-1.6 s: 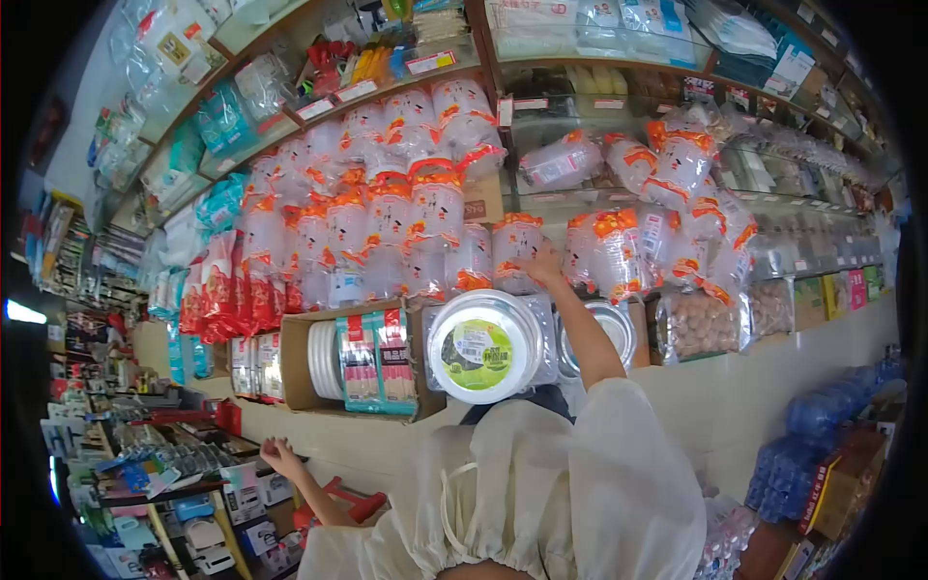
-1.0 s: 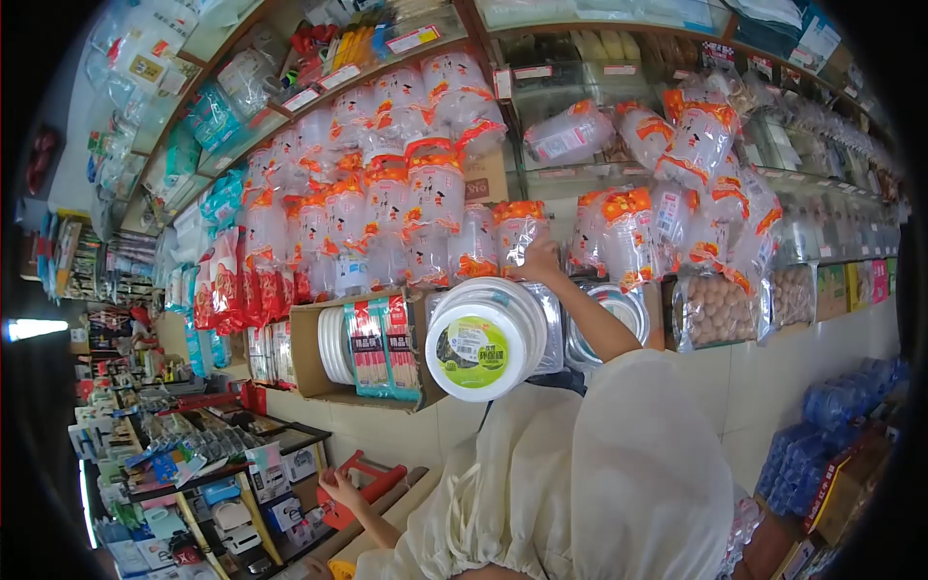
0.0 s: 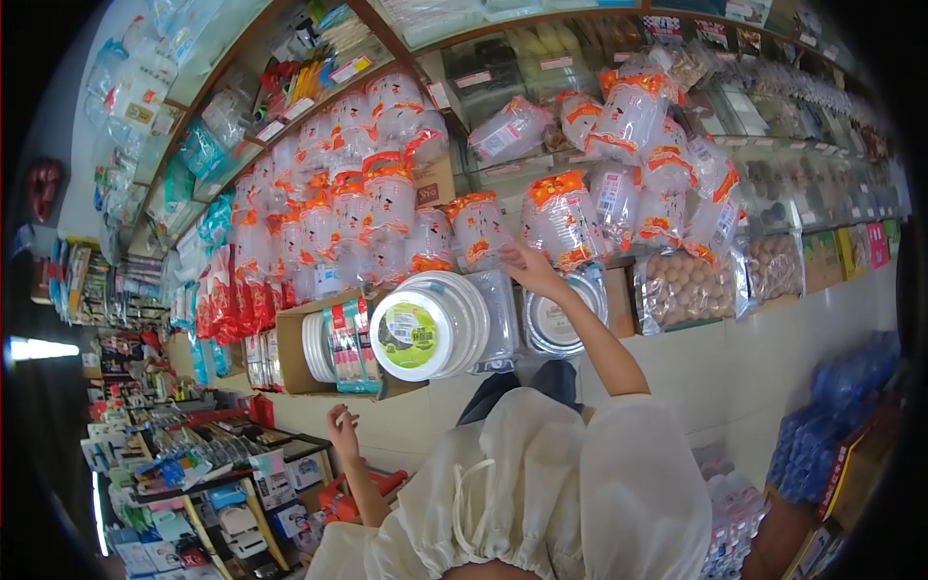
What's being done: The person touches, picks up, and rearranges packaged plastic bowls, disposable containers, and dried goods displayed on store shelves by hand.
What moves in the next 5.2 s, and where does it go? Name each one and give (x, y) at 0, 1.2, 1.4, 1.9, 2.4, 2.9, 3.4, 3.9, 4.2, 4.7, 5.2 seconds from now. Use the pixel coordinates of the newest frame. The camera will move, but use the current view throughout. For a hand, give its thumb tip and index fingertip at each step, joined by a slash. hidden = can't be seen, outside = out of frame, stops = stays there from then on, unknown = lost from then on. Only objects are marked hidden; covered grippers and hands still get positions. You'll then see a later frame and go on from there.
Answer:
clear plastic bowl pack with orange trim: (567, 220) (305, 213) (286, 227) (260, 248) (267, 241) stops
left hand: (345, 413)/(342, 407) (294, 420)/(294, 416) (289, 441)/(289, 437) (315, 455)/(315, 452) (307, 434)/(307, 430) (302, 411)/(303, 407) (306, 402)/(306, 399) (315, 413)/(310, 406) (320, 433)/(316, 426) (327, 416)/(326, 411) (335, 408)/(336, 403)
right hand: (506, 267)/(506, 249) (272, 261)/(312, 209) (255, 252)/(287, 211) (245, 271)/(244, 239) (261, 258)/(245, 235) (277, 261)/(266, 242) (495, 259)/(507, 231) (489, 260)/(502, 220) (471, 267)/(473, 224) (474, 265)/(470, 233) (498, 251)/(500, 225)

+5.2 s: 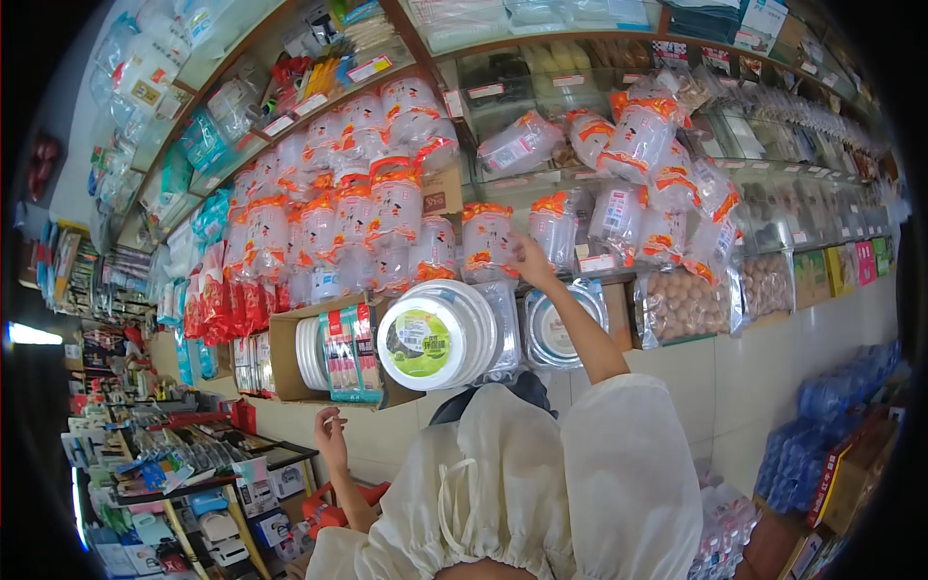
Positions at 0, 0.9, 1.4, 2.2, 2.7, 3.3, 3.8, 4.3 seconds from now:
clear plastic bowl pack with orange trim: (552, 232) (555, 229) (450, 195) (294, 218) stops
left hand: (335, 417)/(336, 412) (340, 406)/(341, 400) (275, 317)/(271, 305) (254, 267)/(251, 254) (263, 258)/(249, 238) (247, 265)/(240, 242) (247, 262)/(236, 241) (267, 345)/(245, 328)
right hand: (507, 263)/(510, 236) (543, 239)/(583, 224) (456, 203)/(470, 190) (273, 221)/(303, 211) (267, 224)/(299, 202) (294, 258)/(302, 226) (496, 303)/(518, 279) (637, 165)/(675, 158)

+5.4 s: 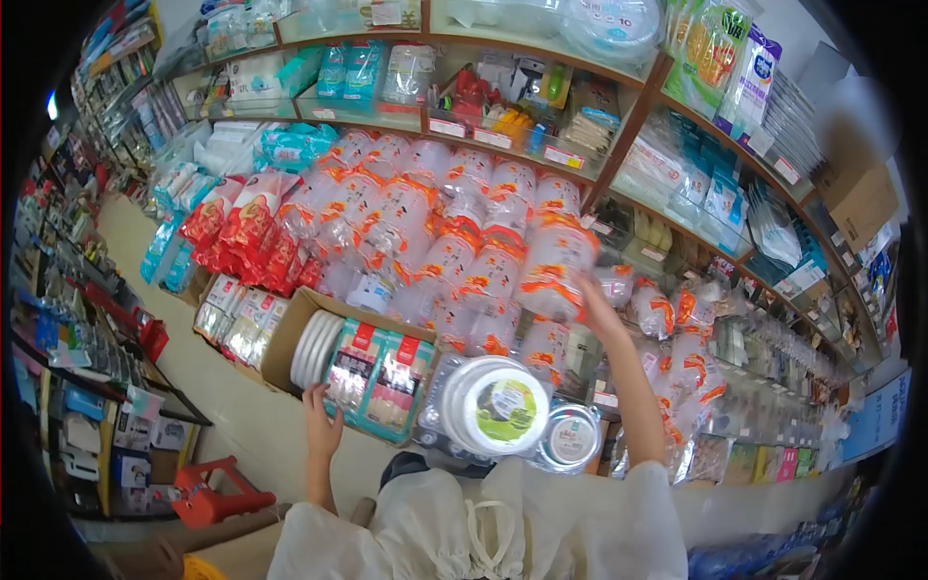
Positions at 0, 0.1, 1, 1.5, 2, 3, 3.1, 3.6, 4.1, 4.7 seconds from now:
clear plastic bowl pack with orange trim: (557, 268) (504, 248) (451, 230) stops
clear plastic bowl pack with orange trim: (690, 355) (690, 355) (690, 355) (690, 355) (690, 355) (688, 361) (687, 364) (559, 294) (537, 286) (541, 291)
left hand: (337, 410)/(327, 387) (317, 412)/(306, 390) (260, 399)/(252, 381) (264, 386)/(259, 368) (323, 374)/(323, 358) (492, 438)/(497, 424) (482, 434)/(487, 419) (397, 421)/(398, 406) (360, 392)/(360, 379) (394, 379)/(399, 367)
right hand: (578, 273)/(578, 272) (513, 249)/(536, 249) (448, 225)/(480, 224) (473, 244)/(487, 237) (615, 352)/(628, 347) (696, 376)/(690, 371) (695, 383)/(686, 380) (563, 310)/(578, 318) (528, 301)/(552, 299) (556, 310)/(563, 308)

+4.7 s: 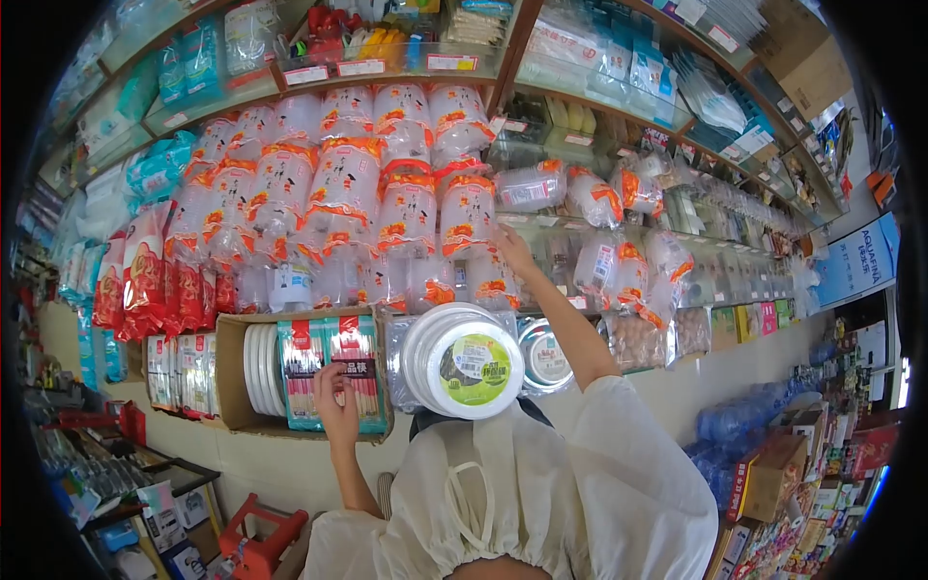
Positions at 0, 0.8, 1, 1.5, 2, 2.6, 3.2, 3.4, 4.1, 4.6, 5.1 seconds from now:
clear plastic bowl pack with orange trim: (529, 187) (529, 187) (529, 187) (529, 187) (529, 187) (526, 188) (533, 190) (529, 189) (592, 248) (504, 267) (481, 322)
left hand: (344, 384)/(343, 369) (463, 242)/(474, 208) (466, 234)/(464, 200) (464, 236)/(460, 200) (466, 248)/(459, 220) (380, 388)/(365, 371) (440, 422)/(429, 406) (432, 475)/(419, 464) (599, 322)/(574, 292) (537, 321)/(495, 286) (446, 403)/(411, 336)
right hand: (491, 233)/(498, 226) (496, 278)/(509, 258) (494, 281)/(507, 259) (500, 276)/(509, 263) (532, 264)/(544, 252) (554, 176)/(559, 168) (559, 184)/(559, 174) (558, 180)/(559, 174) (625, 328)/(635, 325) (585, 379)/(593, 345) (552, 314)/(541, 280)

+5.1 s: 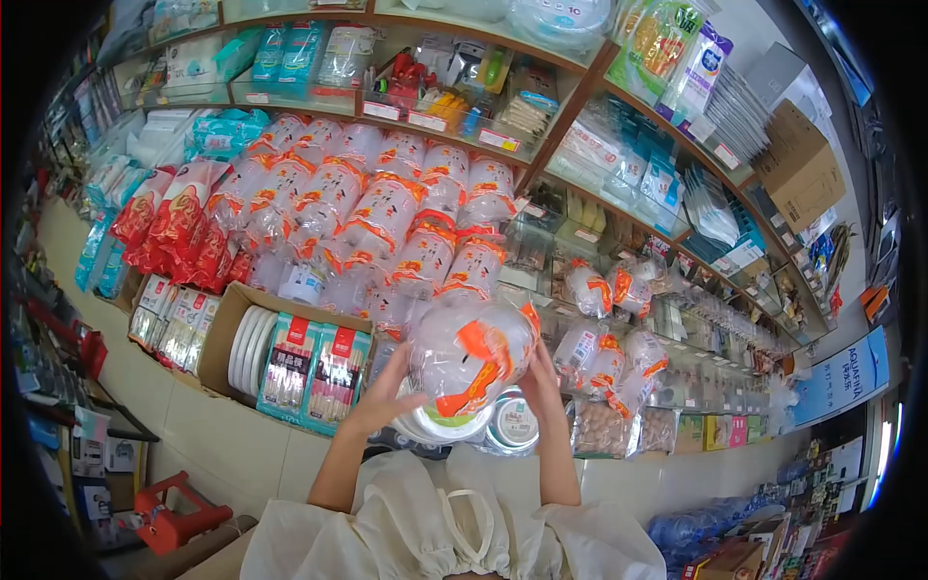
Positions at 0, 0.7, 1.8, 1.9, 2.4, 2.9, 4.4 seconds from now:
clear plastic bowl pack with orange trim: (470, 349) (451, 264) (430, 229) stops
clear plastic bowl pack with orange trim: (587, 289) (587, 289) (587, 289) (587, 289) (587, 289) (587, 291) (524, 276)
left hand: (426, 399)/(412, 339) (411, 284)/(413, 272) (415, 270)/(419, 269) (423, 269)/(429, 268) (407, 280)/(410, 277) (364, 375)/(363, 373) (509, 345)/(489, 312)
right hand: (531, 353)/(527, 328) (479, 268)/(496, 267) (440, 222)/(460, 210) (441, 225)/(461, 211) (550, 296)/(564, 279) (593, 308)/(600, 313) (550, 302)/(540, 291)

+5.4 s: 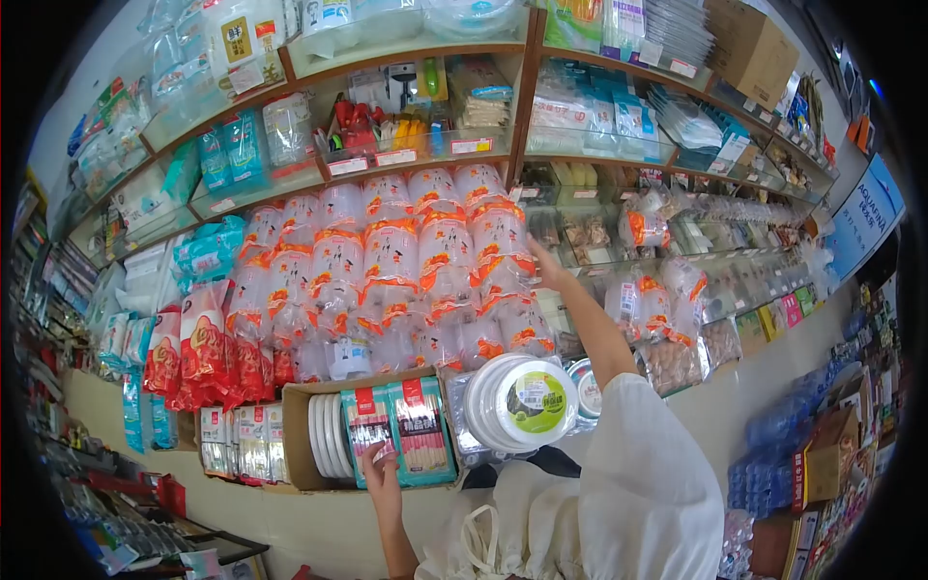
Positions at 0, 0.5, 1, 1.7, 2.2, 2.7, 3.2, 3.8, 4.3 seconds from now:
left hand: (390, 460)/(380, 445) (449, 529)/(451, 519) (480, 544)/(489, 532) (592, 561)/(591, 552) (584, 579)/(584, 573) outside/(542, 576) outside (525, 568)/(516, 568) (544, 557)/(536, 555)
right hand: (530, 237)/(526, 252) (613, 372)/(612, 364) (643, 520)/(640, 516) (670, 515)/(665, 513) (649, 506)/(644, 505) (635, 504)/(628, 501) (608, 516)/(593, 512) (592, 510)/(582, 506) (623, 498)/(612, 492)

